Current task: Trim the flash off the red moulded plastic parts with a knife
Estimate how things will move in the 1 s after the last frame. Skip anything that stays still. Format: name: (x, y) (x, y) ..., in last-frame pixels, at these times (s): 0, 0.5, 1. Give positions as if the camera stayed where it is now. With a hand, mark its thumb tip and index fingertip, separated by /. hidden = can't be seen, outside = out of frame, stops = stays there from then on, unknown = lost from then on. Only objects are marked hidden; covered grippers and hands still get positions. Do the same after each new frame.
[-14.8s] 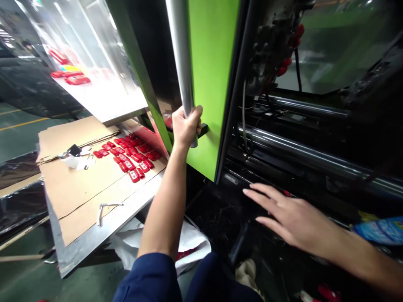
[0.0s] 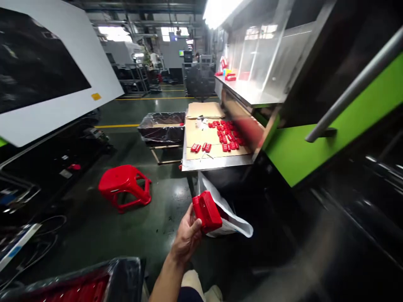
red moulded plastic part: (207, 211) (245, 181) (270, 170)
left hand: (201, 219)/(200, 198) (242, 183)/(233, 169) (265, 164)/(265, 166)

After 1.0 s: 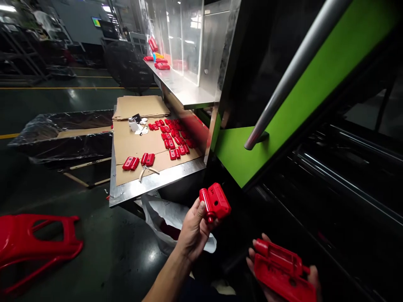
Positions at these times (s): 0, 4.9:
red moulded plastic part: (215, 203) (307, 174)
red moulded plastic part: (282, 270) outside
left hand: (206, 200)/(210, 193) (303, 157)/(295, 157)
right hand: (310, 267)/(269, 242) (383, 189)/(376, 158)

